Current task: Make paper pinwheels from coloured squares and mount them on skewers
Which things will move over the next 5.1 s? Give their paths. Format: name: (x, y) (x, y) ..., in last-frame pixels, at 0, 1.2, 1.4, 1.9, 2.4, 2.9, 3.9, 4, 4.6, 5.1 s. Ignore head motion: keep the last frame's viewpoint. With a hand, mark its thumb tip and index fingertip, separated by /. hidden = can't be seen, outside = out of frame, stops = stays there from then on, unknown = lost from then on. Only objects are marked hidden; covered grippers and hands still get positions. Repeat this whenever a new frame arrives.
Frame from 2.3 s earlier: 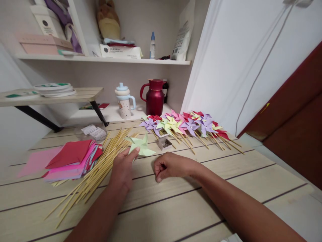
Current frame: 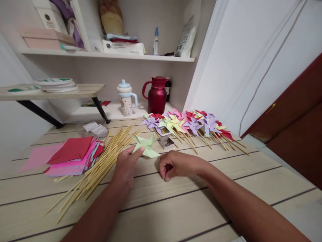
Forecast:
light green paper pinwheel: (145, 147) (144, 145) (147, 145) (150, 146) (151, 145) (151, 145) (149, 147) (149, 146) (151, 145) (153, 145)
left hand: (146, 147)/(146, 146) (143, 146)/(143, 144) (147, 147)/(147, 144) (149, 148)/(149, 146) (150, 149)/(150, 147) (152, 148)/(153, 145) (152, 149)/(150, 147) stops
right hand: (166, 182)/(165, 181) (154, 152)/(156, 154) (152, 154)/(154, 154) (154, 153)/(156, 154) (154, 153)/(155, 154) (154, 152)/(155, 154) (154, 151)/(156, 153) (154, 151)/(156, 153) (154, 149)/(159, 149) (155, 148)/(165, 126)

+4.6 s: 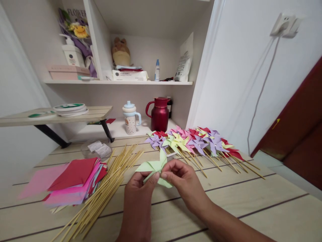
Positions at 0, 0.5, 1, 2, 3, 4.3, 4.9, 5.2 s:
light green paper pinwheel: (157, 169) (160, 169) (163, 172) (163, 176) (164, 168) (164, 171) stops
left hand: (161, 172)/(157, 170) (161, 173)/(157, 170) (161, 173)/(156, 174) (162, 176)/(160, 177) (162, 171)/(160, 168) (163, 175)/(163, 174) (160, 173)/(159, 171) (160, 174)/(159, 173)
right hand: (160, 173)/(165, 173) (162, 173)/(170, 148) (162, 176)/(166, 173) (163, 175)/(166, 175) (164, 171)/(163, 164) (163, 174)/(165, 173) (164, 173)/(165, 168) (164, 174)/(165, 168)

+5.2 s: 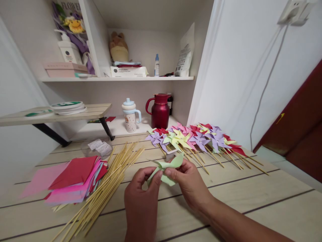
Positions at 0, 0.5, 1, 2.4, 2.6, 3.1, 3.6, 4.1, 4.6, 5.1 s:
light green paper pinwheel: (165, 169) (166, 169) (163, 168) (165, 169) (162, 167) (164, 167) (168, 167) (176, 185) (170, 173) (168, 171)
left hand: (161, 172)/(159, 171) (163, 173)/(161, 179) (160, 171)/(159, 170) (162, 172)/(162, 177) (159, 170)/(159, 173) (161, 171)/(160, 177) (164, 174)/(163, 176) (160, 186)/(170, 183) (161, 174)/(162, 175) (163, 168)/(164, 165)
right hand: (164, 172)/(166, 166) (164, 173)/(169, 171) (163, 173)/(164, 168) (165, 172)/(172, 169) (165, 170)/(168, 167) (164, 171)/(166, 165) (166, 171)/(170, 166) (174, 176)/(179, 180) (168, 174)/(170, 172) (166, 170)/(172, 165)

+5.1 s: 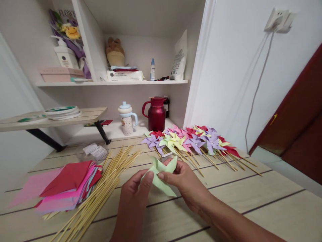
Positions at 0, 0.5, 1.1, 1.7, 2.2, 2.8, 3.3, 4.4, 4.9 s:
light green paper pinwheel: (161, 175) (168, 196) (165, 176) (166, 165) (169, 164) (171, 161) (170, 164) (165, 169) (166, 170)
bamboo skewer: hidden hidden hidden hidden hidden hidden (69, 220) (132, 180) (138, 179)
left hand: (155, 173)/(158, 169) (149, 190)/(159, 189) (155, 181)/(147, 165) (146, 176)/(149, 177) (91, 187)/(94, 185) (57, 231)/(59, 238) (73, 219)/(72, 224) (140, 176)/(137, 161) (141, 170)/(146, 166)
right hand: (158, 174)/(165, 169) (168, 185)/(165, 190) (167, 171)/(165, 172) (166, 166)/(168, 160) (168, 165)/(168, 159) (169, 162)/(169, 154) (168, 166)/(167, 157) (167, 169)/(170, 165) (166, 171)/(169, 166)

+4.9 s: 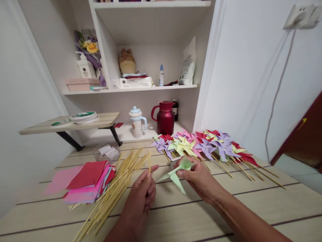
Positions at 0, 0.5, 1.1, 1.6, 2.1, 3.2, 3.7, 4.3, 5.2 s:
light green paper pinwheel: (176, 173) (179, 175) (182, 187) (181, 185) (185, 187) (187, 186) (187, 186) (186, 187) (184, 182)
bamboo skewer: (149, 180) (156, 183) (156, 184) (152, 181) (158, 185) (159, 186) (159, 186) (159, 187) (162, 184)
left hand: (152, 172)/(156, 168) (160, 178)/(163, 172) (166, 180)/(167, 178) (158, 179)/(158, 173) (158, 190)/(166, 179) (160, 189)/(166, 182) (159, 189)/(165, 184) (158, 191)/(165, 183) (162, 190)/(167, 183)
right hand: (176, 173)/(179, 170) (178, 174)/(182, 171) (180, 181)/(183, 181) (179, 179)/(182, 180) (182, 177)/(183, 181) (185, 177)/(186, 181) (185, 176)/(186, 180) (185, 177)/(186, 181) (185, 175)/(185, 177)

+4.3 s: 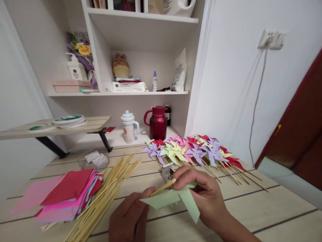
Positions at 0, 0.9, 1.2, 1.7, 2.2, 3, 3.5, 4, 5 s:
left hand: (147, 203)/(155, 194) (151, 202)/(157, 193) (153, 204)/(156, 209) (154, 203)/(153, 222) (151, 204)/(157, 192) (153, 206)/(159, 194) (151, 204)/(157, 191) (152, 204)/(159, 191) (155, 206)/(164, 194)

